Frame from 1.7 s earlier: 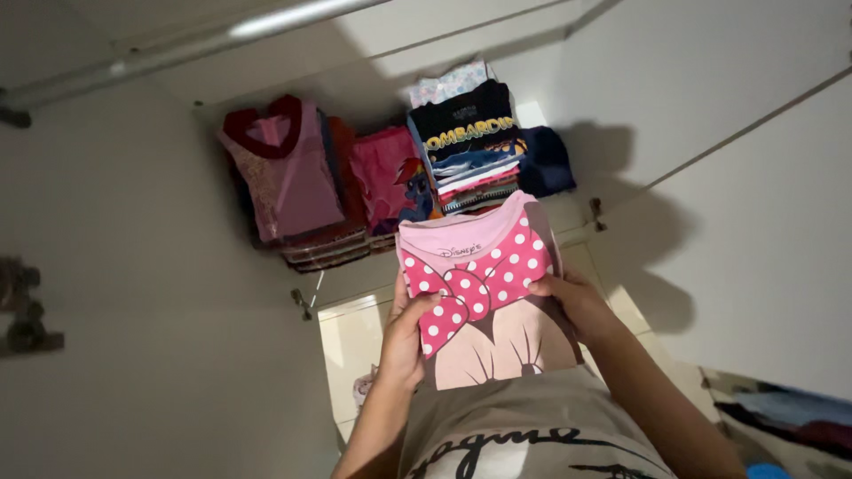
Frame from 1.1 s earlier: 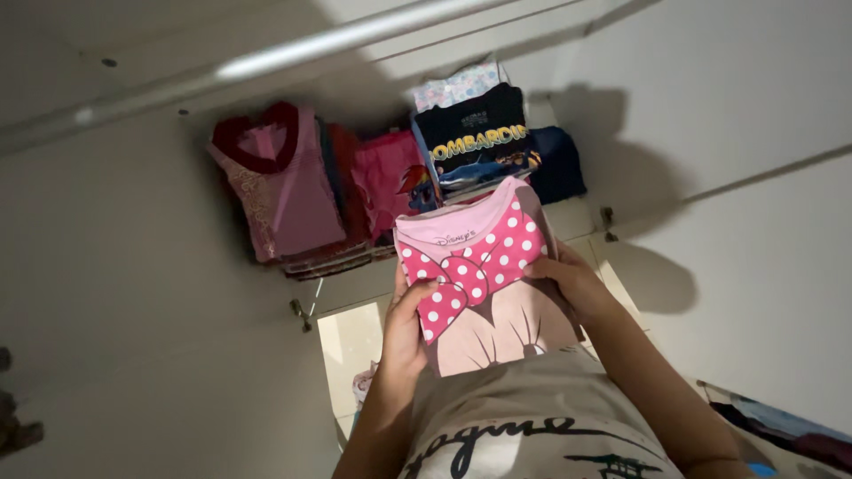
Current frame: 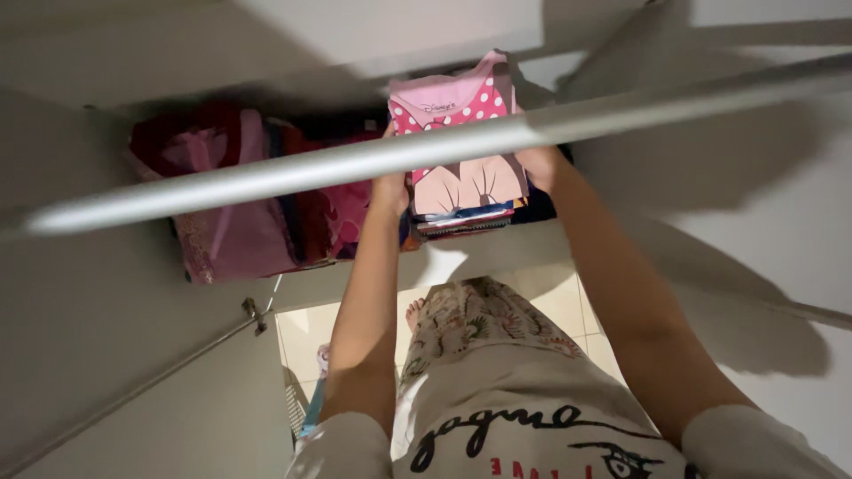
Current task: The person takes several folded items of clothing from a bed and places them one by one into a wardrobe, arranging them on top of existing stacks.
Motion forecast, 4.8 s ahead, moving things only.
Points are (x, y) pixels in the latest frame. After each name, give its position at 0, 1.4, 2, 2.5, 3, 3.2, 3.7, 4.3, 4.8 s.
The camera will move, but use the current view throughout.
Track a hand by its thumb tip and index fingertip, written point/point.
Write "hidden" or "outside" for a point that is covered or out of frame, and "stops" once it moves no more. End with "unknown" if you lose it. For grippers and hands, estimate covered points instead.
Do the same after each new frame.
left hand: (408, 147)/(407, 144) (443, 170)/(436, 136) (460, 216)/(443, 188) (437, 295)/(412, 254) (404, 396)/(377, 337) (388, 422)/(359, 363) outside/(350, 471) outside outside
right hand: (495, 143)/(491, 132) (470, 168)/(468, 136) (474, 189)/(478, 152) (455, 291)/(458, 243) (424, 422)/(426, 361) (411, 446)/(409, 386) outside outside outside

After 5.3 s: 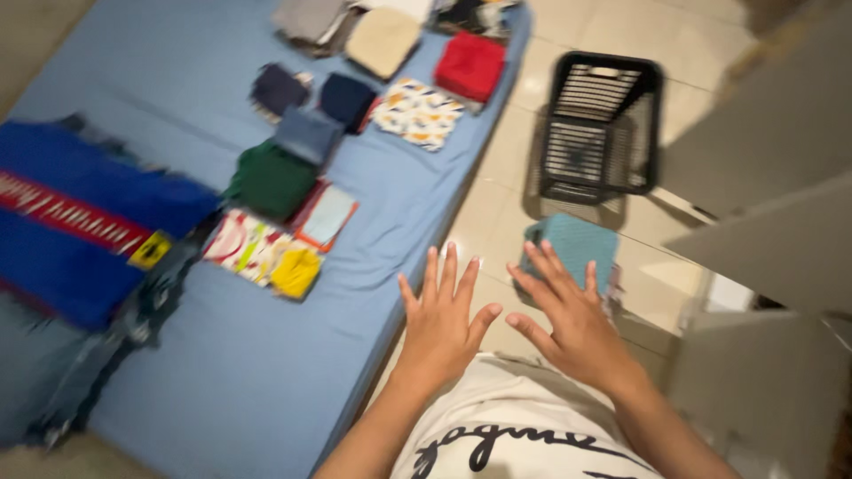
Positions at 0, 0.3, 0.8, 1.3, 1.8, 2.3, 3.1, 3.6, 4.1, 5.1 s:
Hello Kitty striped shirt: (245, 247) (245, 247) (245, 247) (245, 247) (245, 247) (245, 247) (245, 247) (259, 247) (260, 248) (269, 243)
left hand: (496, 306)/(470, 258) (397, 295)/(368, 260) (341, 253)/(305, 240) (331, 212)/(295, 220) (301, 232)/(275, 244) (322, 267)/(296, 265) (309, 265)/(295, 256) (311, 270)/(300, 257) (312, 270)/(298, 258) (285, 270)/(284, 267)
right hand: (508, 322)/(510, 269) (413, 298)/(404, 251) (349, 244)/(321, 209) (334, 206)/(303, 191) (300, 230)/(276, 221) (296, 253)/(282, 242) (301, 248)/(289, 248) (291, 241)/(284, 222) (287, 243)/(290, 236) (318, 235)/(318, 231)

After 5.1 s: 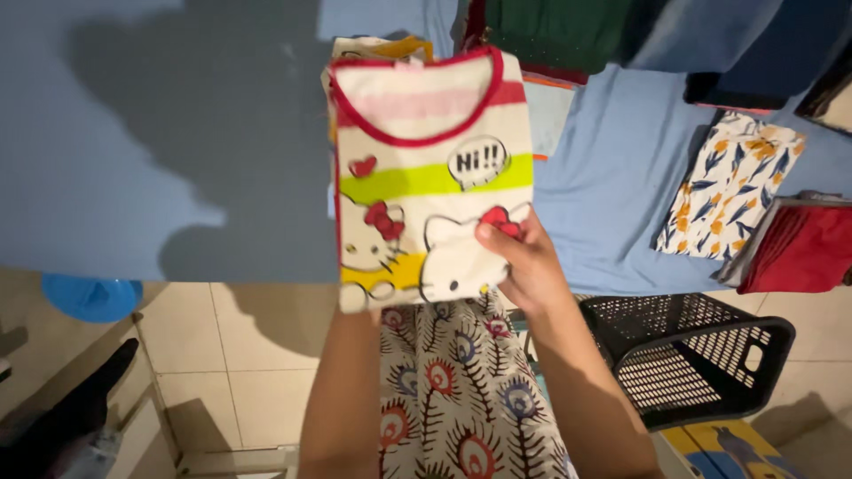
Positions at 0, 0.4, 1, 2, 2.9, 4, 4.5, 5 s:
Hello Kitty striped shirt: (433, 180) (469, 343) outside outside outside outside outside outside
left hand: (379, 180)/(382, 140) (348, 339)/(385, 278) outside outside outside outside outside outside
right hand: (481, 228)/(484, 187) (525, 349)/(531, 294) outside/(742, 415) outside outside outside outside outside

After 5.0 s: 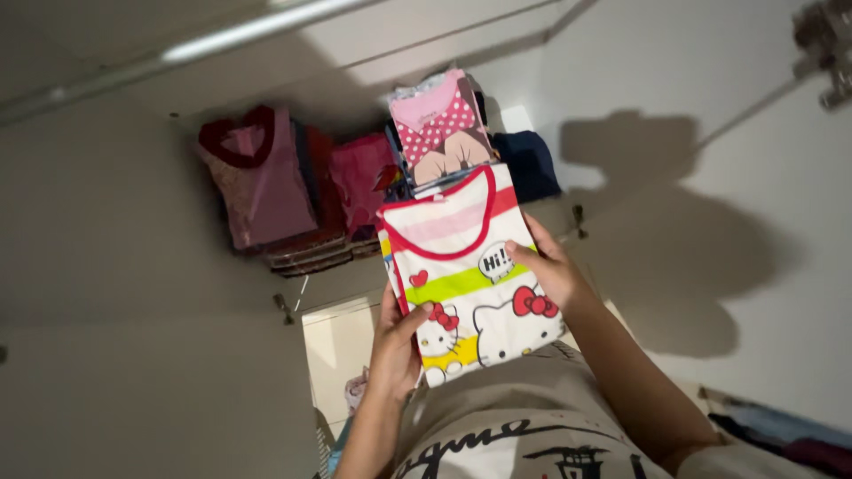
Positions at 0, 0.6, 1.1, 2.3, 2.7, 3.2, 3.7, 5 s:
Hello Kitty striped shirt: (469, 274) (441, 114) (439, 128) (437, 120) (439, 122) (439, 122) (439, 122) hidden
left hand: (430, 305)/(408, 266) (412, 148)/(390, 114) (421, 154)/(414, 152) (456, 183)/(442, 154) (445, 216)/(419, 186) (409, 290)/(373, 267) (349, 457)/(298, 439) outside
right hand: (510, 243)/(511, 210) (476, 112)/(469, 88) (464, 122)/(461, 121) (455, 162)/(450, 137) (453, 160)/(449, 136) (406, 283)/(387, 249) (341, 478)/(301, 444) outside

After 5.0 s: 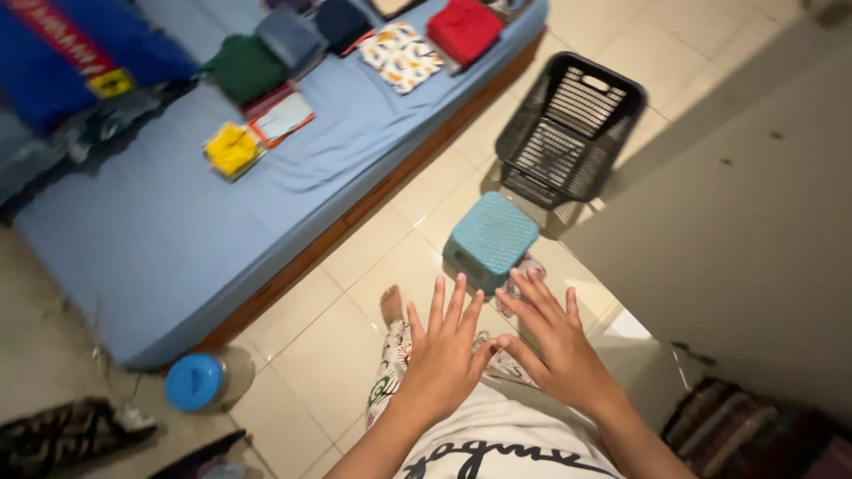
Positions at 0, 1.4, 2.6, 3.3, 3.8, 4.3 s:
left hand: (496, 343)/(477, 292) (256, 227)/(231, 189) (358, 153)/(333, 128) (282, 76)/(264, 53) (250, 67)/(229, 42) (265, 29)/(242, 13)
right hand: (500, 343)/(500, 294) (246, 223)/(235, 185) (362, 150)/(352, 117) (287, 78)/(285, 49) (254, 69)/(251, 42) (263, 22)/(252, 2)

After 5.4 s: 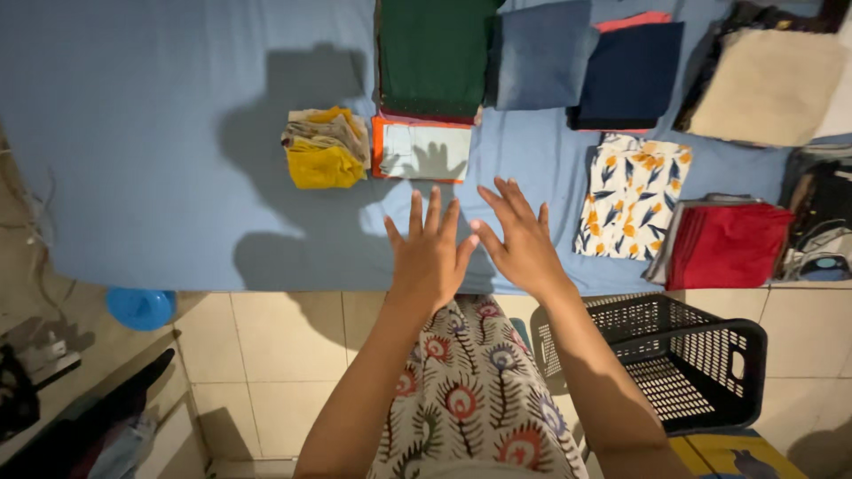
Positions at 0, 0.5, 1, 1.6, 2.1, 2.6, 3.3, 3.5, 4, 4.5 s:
dark green ruffled garment: (434, 51) (434, 51) (391, 66) (369, 94) (377, 193) (530, 339) (661, 463) outside outside outside
left hand: (476, 239)/(453, 199) (406, 143)/(381, 117) (364, 82)/(361, 79) (347, 143)/(338, 104) (370, 227)/(373, 214) (482, 340)/(488, 310) (593, 405)/(619, 364) (577, 423)/(614, 383) outside outside
right hand: (473, 226)/(480, 191) (425, 121)/(437, 103) (431, 78)/(434, 93) (397, 71)/(404, 60) (414, 205)/(418, 185) (563, 310)/(537, 300) (664, 439)/(652, 397) outside/(642, 450) outside outside

